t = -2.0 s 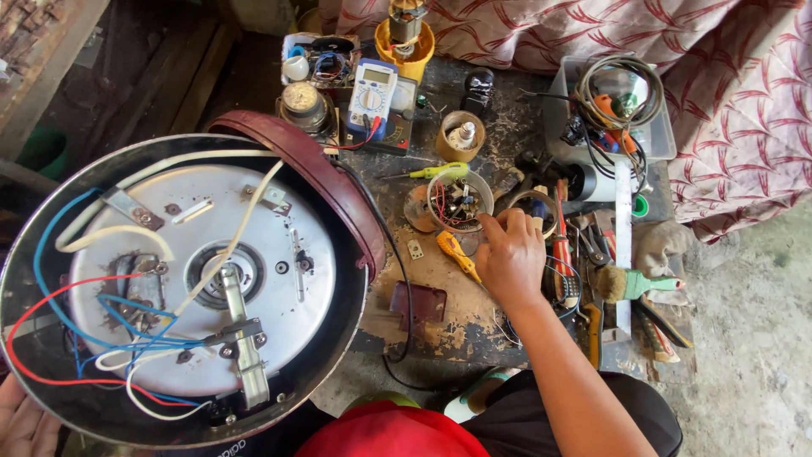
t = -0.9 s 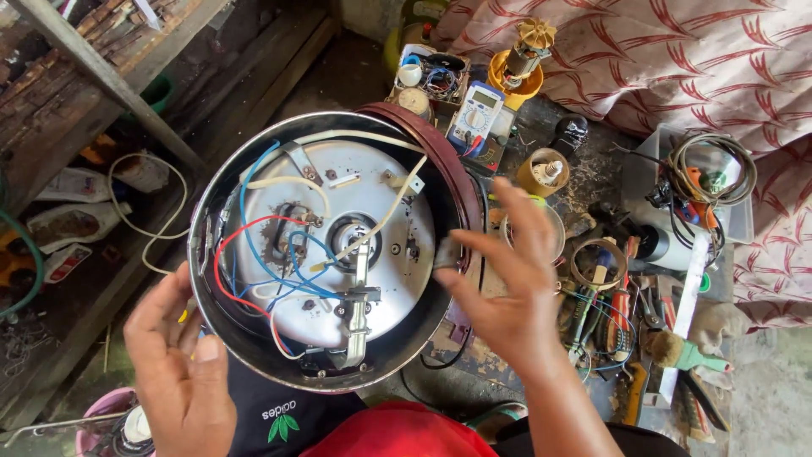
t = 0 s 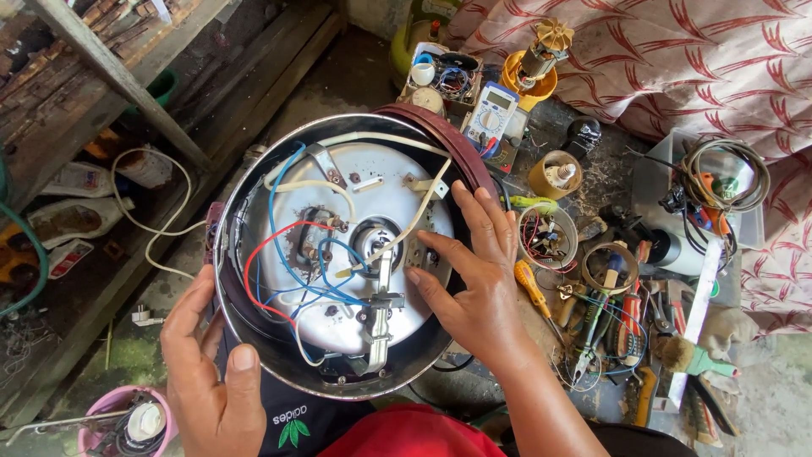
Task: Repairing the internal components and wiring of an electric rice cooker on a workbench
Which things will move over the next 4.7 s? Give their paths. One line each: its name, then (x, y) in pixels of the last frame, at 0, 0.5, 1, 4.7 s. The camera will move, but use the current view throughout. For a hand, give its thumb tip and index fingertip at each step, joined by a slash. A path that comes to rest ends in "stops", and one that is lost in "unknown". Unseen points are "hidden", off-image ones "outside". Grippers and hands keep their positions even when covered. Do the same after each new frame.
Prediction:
open rice cooker with maroon lid: (349, 254) (343, 254) (345, 252) (307, 252)
right hand: (410, 275)/(417, 239) (414, 275)/(413, 240) (413, 274)/(416, 240) (551, 276)/(544, 269)

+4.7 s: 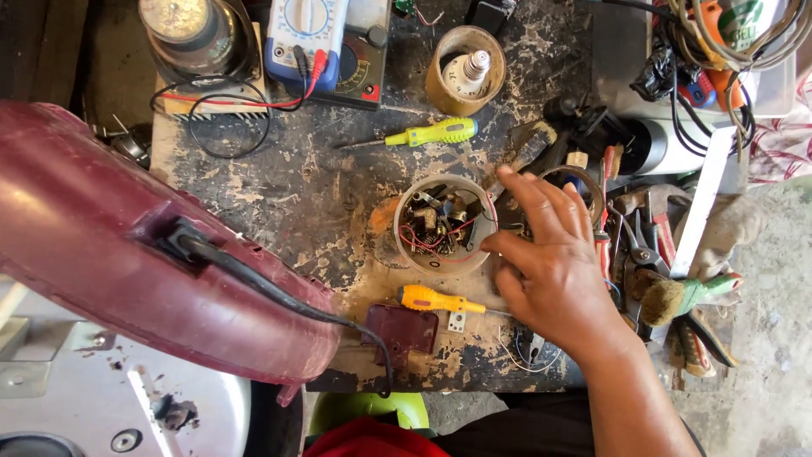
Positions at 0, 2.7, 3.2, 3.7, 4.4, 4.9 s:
yellow-orange screwdriver with blue cap: (447, 302) (544, 241) (607, 248) (655, 357) (640, 386) (646, 359)
right hand: (506, 267)/(493, 256) (501, 249)/(499, 230) (547, 258)/(553, 237) (580, 375)/(599, 349) (602, 455)/(578, 433) (592, 415)/(584, 391)

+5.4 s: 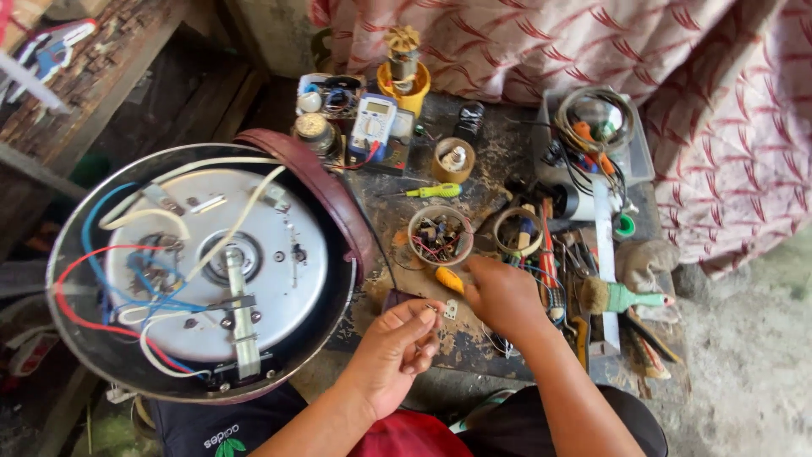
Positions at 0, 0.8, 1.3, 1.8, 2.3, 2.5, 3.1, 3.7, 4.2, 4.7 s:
yellow-orange screwdriver with blue cap: (453, 281) (426, 297) (426, 297) (426, 297) (426, 297) (426, 297) (426, 297) (426, 297) hidden hidden
small metal screw: (438, 311) (419, 301) (264, 260) (259, 262) (256, 264) (256, 262) (264, 263) (265, 258) hidden hidden
left hand: (429, 314)/(436, 310) (416, 330)/(431, 319) (174, 427)/(142, 406) (167, 369)/(43, 348) (167, 368)/(47, 348) (166, 368)/(47, 347) (167, 368)/(52, 345) stops
right hand: (472, 288)/(470, 269) (422, 301)/(419, 291) (278, 266)/(268, 258) (275, 269)/(262, 261) (268, 268)/(257, 260) (267, 267)/(262, 260) (275, 265)/(264, 255) (271, 263)/(270, 257) (274, 261)/(269, 254) (266, 252)/(270, 250)

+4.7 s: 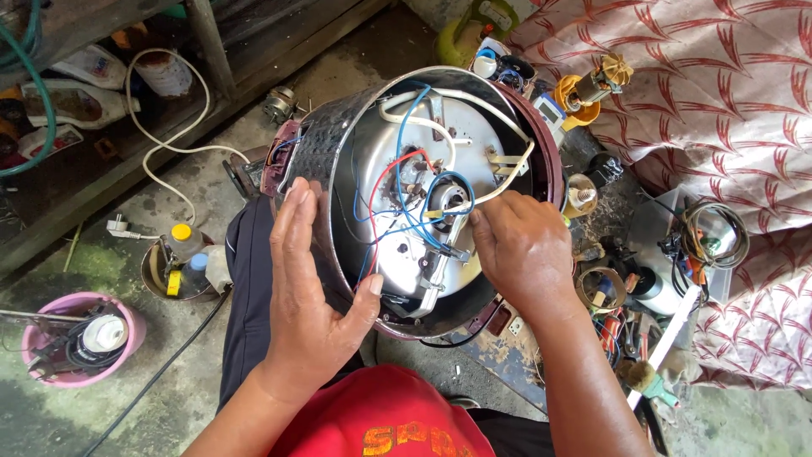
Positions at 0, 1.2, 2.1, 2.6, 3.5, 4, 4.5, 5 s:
open rice cooker with maroon lid: (416, 201) (418, 199) (416, 196) (442, 205) (454, 206) (437, 210) (437, 208) (432, 198)
left hand: (376, 275)/(310, 197) (375, 276)/(308, 195) (376, 274)/(307, 191) (381, 274)/(321, 196) (386, 274)/(330, 198) (382, 277)/(325, 198) (383, 280)/(324, 199) (382, 274)/(320, 186)
right hand: (480, 215)/(484, 216) (477, 218)/(484, 218) (476, 214)/(485, 218) (485, 219)/(491, 221) (492, 224)/(504, 232) (486, 227)/(493, 232) (486, 227)/(493, 232) (483, 216)/(495, 221)

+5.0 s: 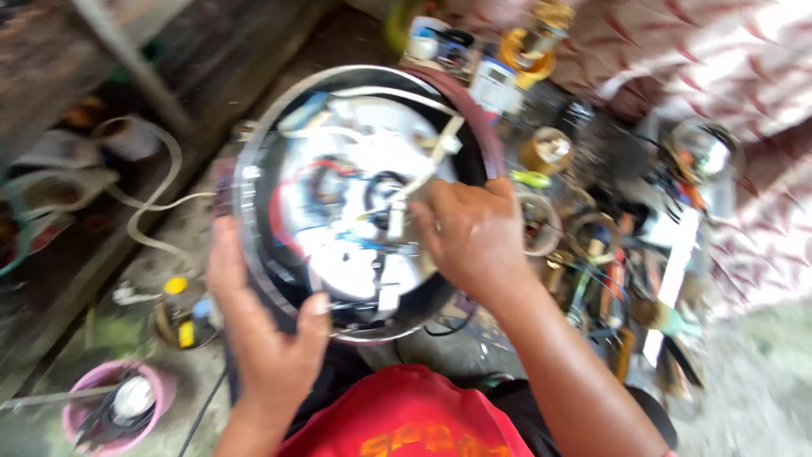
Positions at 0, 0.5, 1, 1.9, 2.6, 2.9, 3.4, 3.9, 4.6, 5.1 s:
open rice cooker with maroon lid: (362, 203) (369, 191) (405, 191) (370, 192) stops
yellow-orange screwdriver with blue cap: hidden (532, 272) (524, 266) (568, 192) (538, 180) stops
left hand: (322, 295)/(230, 232) (324, 287)/(248, 222) (341, 264)/(275, 194) (434, 196)/(427, 194) (433, 193)/(427, 193) (437, 191)/(429, 190) (438, 186)/(431, 188) (426, 187)/(420, 192) stops
right hand: (421, 204)/(436, 206) (556, 283)/(558, 274) (528, 278)/(536, 264) (542, 206)/(615, 172) (511, 197)/(574, 158) (508, 198)/(570, 159) (502, 196)/(559, 143) (512, 201)/(550, 156) (510, 205)/(546, 165) (516, 180)/(555, 160)

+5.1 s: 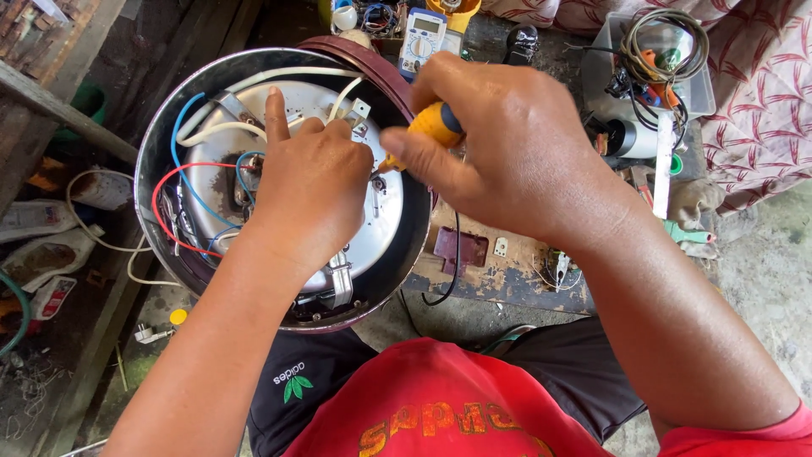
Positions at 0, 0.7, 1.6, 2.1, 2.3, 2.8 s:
yellow-orange screwdriver with blue cap: (424, 133) (416, 134) (415, 150) (411, 155) (413, 151) (418, 152)
right hand: (392, 143)/(427, 110) (400, 153)/(404, 111) (421, 180)/(408, 135) (418, 177)/(404, 143) (415, 175)/(407, 137) (414, 179)/(413, 132)

